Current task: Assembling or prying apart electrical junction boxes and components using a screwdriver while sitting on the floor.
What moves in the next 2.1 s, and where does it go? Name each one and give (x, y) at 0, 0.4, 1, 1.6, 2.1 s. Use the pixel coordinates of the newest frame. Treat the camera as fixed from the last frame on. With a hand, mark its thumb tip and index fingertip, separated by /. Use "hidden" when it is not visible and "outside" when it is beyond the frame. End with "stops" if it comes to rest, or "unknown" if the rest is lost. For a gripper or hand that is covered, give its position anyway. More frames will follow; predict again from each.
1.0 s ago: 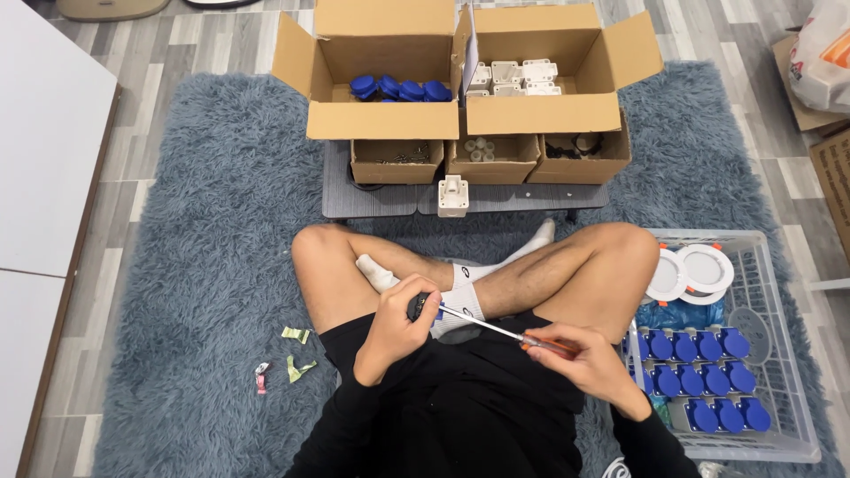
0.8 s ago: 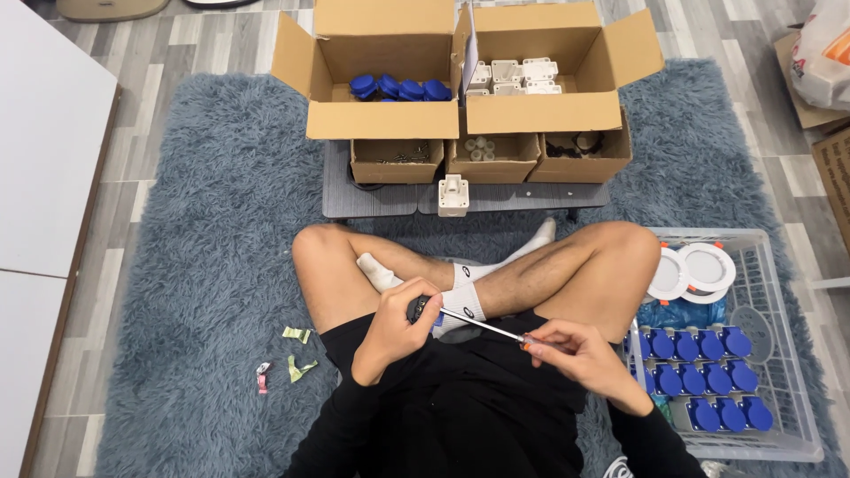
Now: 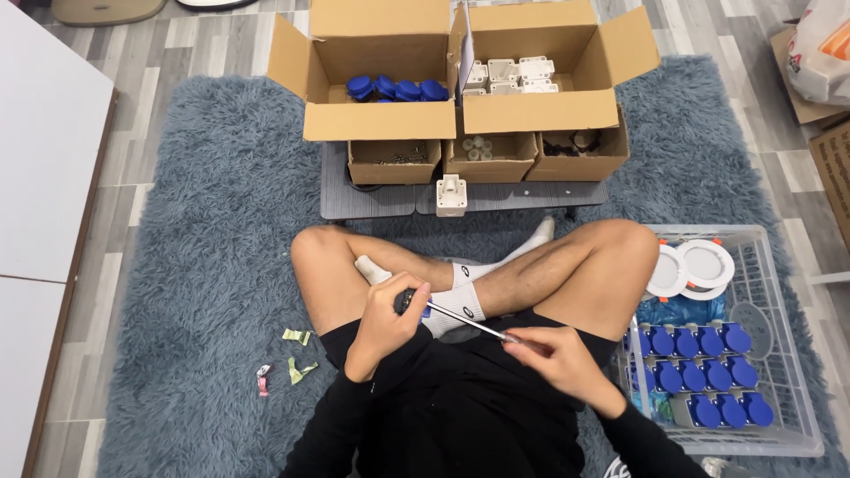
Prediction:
right hand: (513, 351)/(505, 337) (502, 351)/(498, 332) (504, 351)/(496, 336) (505, 345)/(492, 348) (502, 349)/(494, 333)

